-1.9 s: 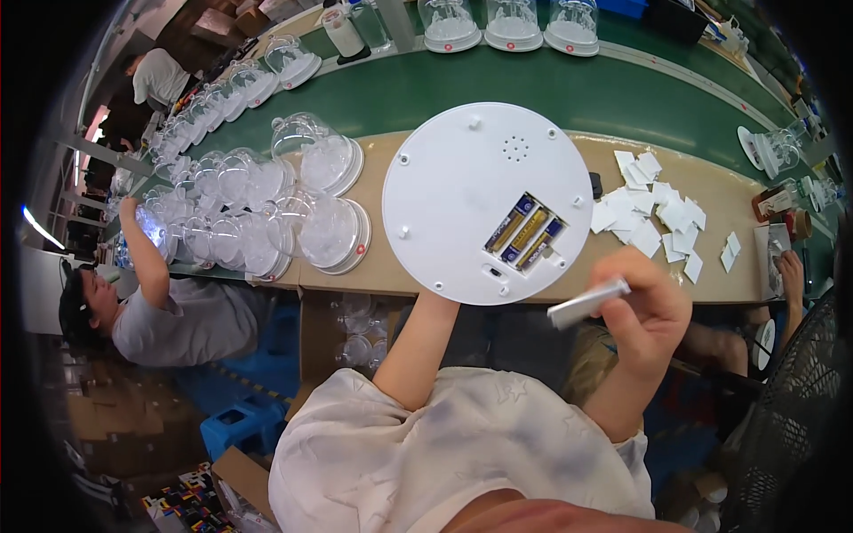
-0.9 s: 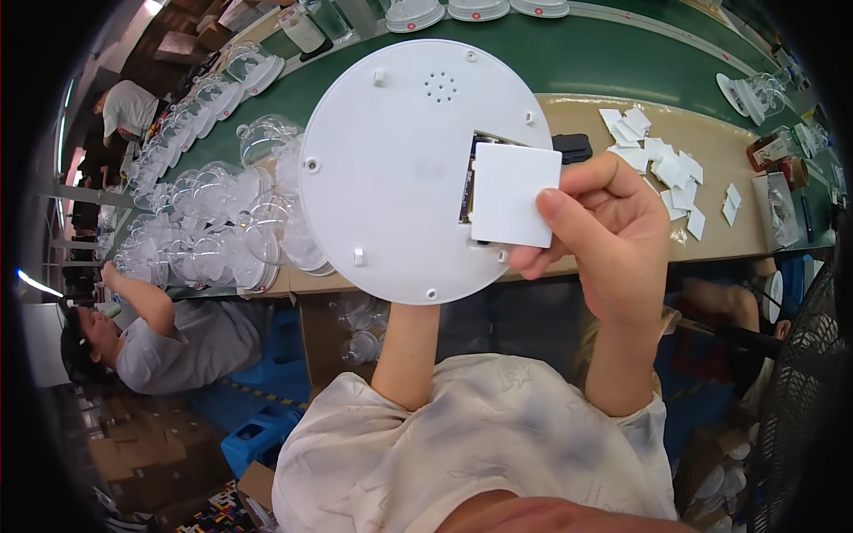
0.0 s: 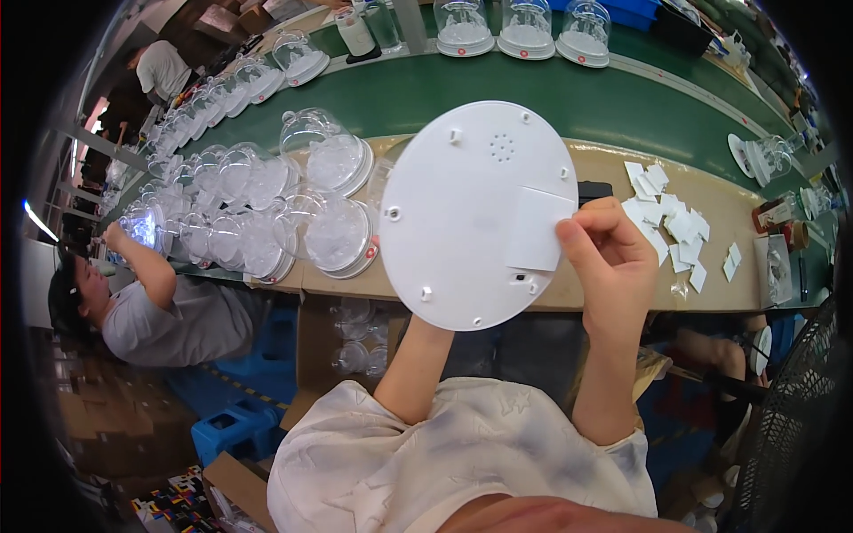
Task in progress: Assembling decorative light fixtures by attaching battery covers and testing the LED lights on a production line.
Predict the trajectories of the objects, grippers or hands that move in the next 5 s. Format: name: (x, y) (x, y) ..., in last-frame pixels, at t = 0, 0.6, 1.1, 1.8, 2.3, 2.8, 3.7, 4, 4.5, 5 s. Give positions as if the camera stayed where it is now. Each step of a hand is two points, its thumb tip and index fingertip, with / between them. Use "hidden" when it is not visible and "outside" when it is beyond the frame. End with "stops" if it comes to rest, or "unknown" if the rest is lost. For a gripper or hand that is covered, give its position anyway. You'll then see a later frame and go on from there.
clear dome lamp with white base: (477, 215) (494, 194) (467, 91) (387, 101) stops
left hand: (404, 226)/(455, 184) (415, 203)/(440, 172) (479, 83)/(424, 52) (499, 144)/(476, 116) (554, 262)/(556, 251) (552, 262)/(557, 250) unknown
right hand: (560, 231)/(572, 214) (578, 227)/(565, 210) (549, 256)/(541, 251) (559, 255)/(550, 251) (563, 257)/(556, 251) (563, 259)/(556, 252) (564, 261)/(556, 253) (565, 261)/(557, 252) (568, 260)/(560, 253) (574, 259)/(566, 253)

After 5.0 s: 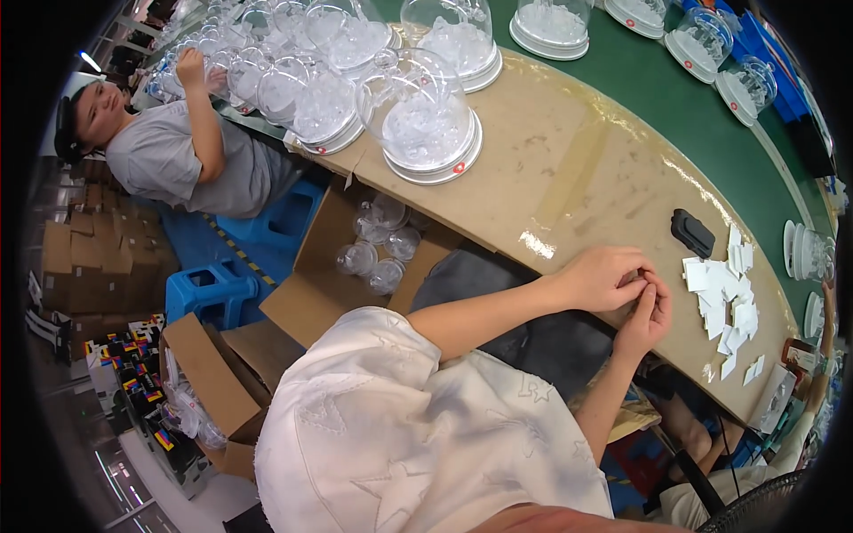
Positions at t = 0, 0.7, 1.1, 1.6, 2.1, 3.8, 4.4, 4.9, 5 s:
right hand: (651, 287)/(646, 276) (653, 288)/(649, 275) (654, 287)/(649, 275) (652, 286)/(649, 273) (652, 286)/(649, 273) (650, 286)/(647, 275) (650, 286)/(646, 273) (652, 276)/(646, 267) (654, 268)/(647, 260)

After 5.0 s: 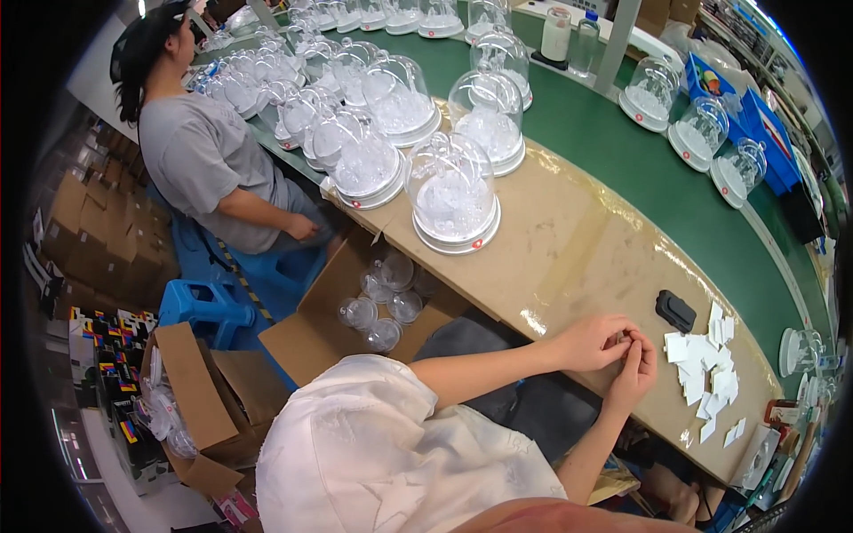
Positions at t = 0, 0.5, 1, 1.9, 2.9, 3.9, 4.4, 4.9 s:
left hand: (626, 347)/(635, 336) (627, 341)/(639, 320) (626, 339)/(640, 327) (624, 363)/(647, 330) (620, 366)/(639, 342) (619, 371)/(641, 346) (618, 368)/(634, 350) (608, 359)/(630, 338)
right hand: (638, 342)/(632, 335) (638, 332)/(633, 325) (646, 335)/(635, 335) (647, 339)/(629, 353) (640, 345)/(625, 364) (646, 350)/(626, 370) (633, 346)/(620, 369) (619, 336)/(599, 342)

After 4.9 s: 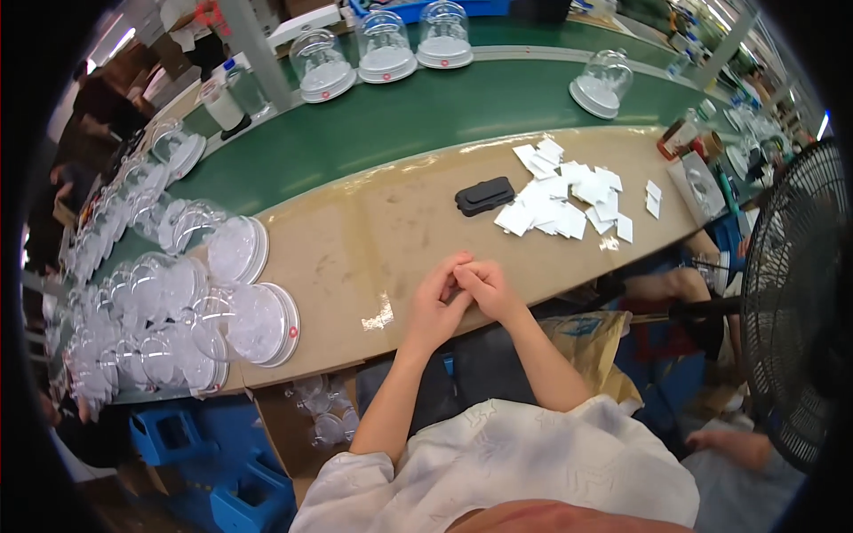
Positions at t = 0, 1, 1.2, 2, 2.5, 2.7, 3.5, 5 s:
white square battery cover: hidden (534, 219) (527, 224) (479, 269) (462, 271) (461, 270) (455, 274) (464, 274)
left hand: (471, 291)/(468, 260) (462, 280)/(458, 255) (459, 281)/(457, 257) (452, 283)/(453, 258) (456, 287)/(456, 265) (455, 283)/(457, 265) (453, 283)/(457, 265) (455, 284)/(456, 276)
right hand: (455, 270)/(448, 290) (513, 238)/(524, 226) (510, 240)/(521, 235) (482, 295)/(491, 271) (468, 296)/(468, 289) (466, 291)/(464, 282) (471, 284)/(471, 257) (477, 280)/(473, 270)

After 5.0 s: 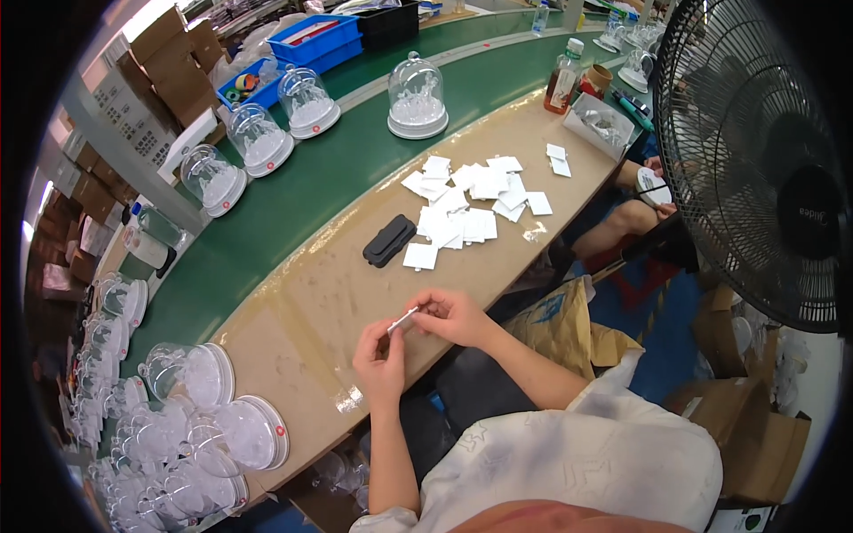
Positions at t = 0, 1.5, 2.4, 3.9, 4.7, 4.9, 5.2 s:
white square battery cover: (403, 318) (413, 317) (425, 305) (421, 302) (421, 302) (428, 296) (440, 293)
left hand: (398, 331)/(396, 324) (409, 330)/(395, 309) (416, 320)/(406, 307) (412, 318)/(402, 311) (406, 316)/(403, 311) (408, 320)/(407, 315) (419, 321)/(419, 317)
right hand: (416, 319)/(409, 311) (423, 303)/(414, 296) (435, 286)/(427, 280) (429, 301)/(418, 294) (430, 298)/(431, 302) (432, 293)/(432, 294) (440, 284)/(437, 284)

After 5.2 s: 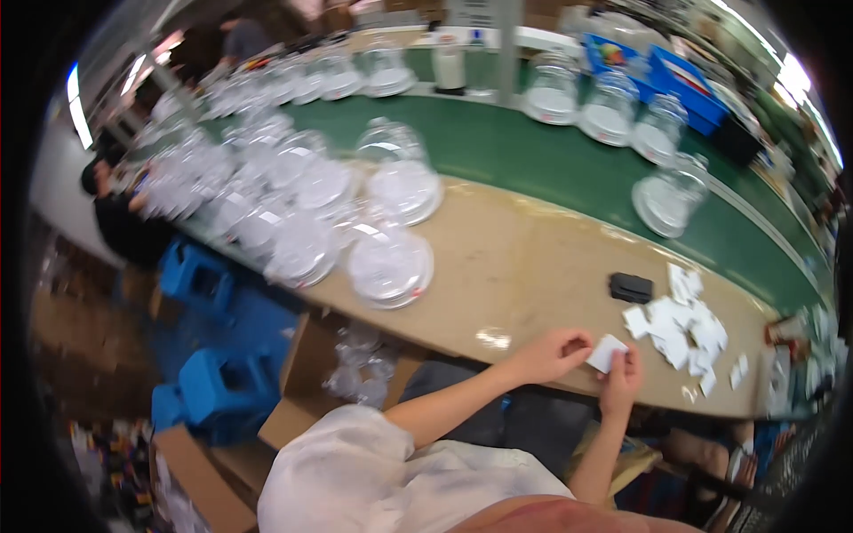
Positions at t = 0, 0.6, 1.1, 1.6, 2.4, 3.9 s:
clear dome lamp with white base: (670, 196) (670, 196) (670, 196) (643, 182) (631, 93) (581, 75)
white square battery cover: (608, 353) (590, 354) (594, 352) (593, 347) (673, 294) (717, 172)
left hand: (584, 353)/(585, 351) (572, 365)/(573, 358) (582, 328)/(585, 321) (656, 186)/(630, 126) (518, 73)/(594, 75) (454, 78)/(484, 41)
right hand: (615, 349)/(613, 346) (603, 348)/(597, 344) (606, 347)/(599, 345) (603, 342)/(596, 342) (686, 295)/(682, 283) (745, 219)/(723, 164)

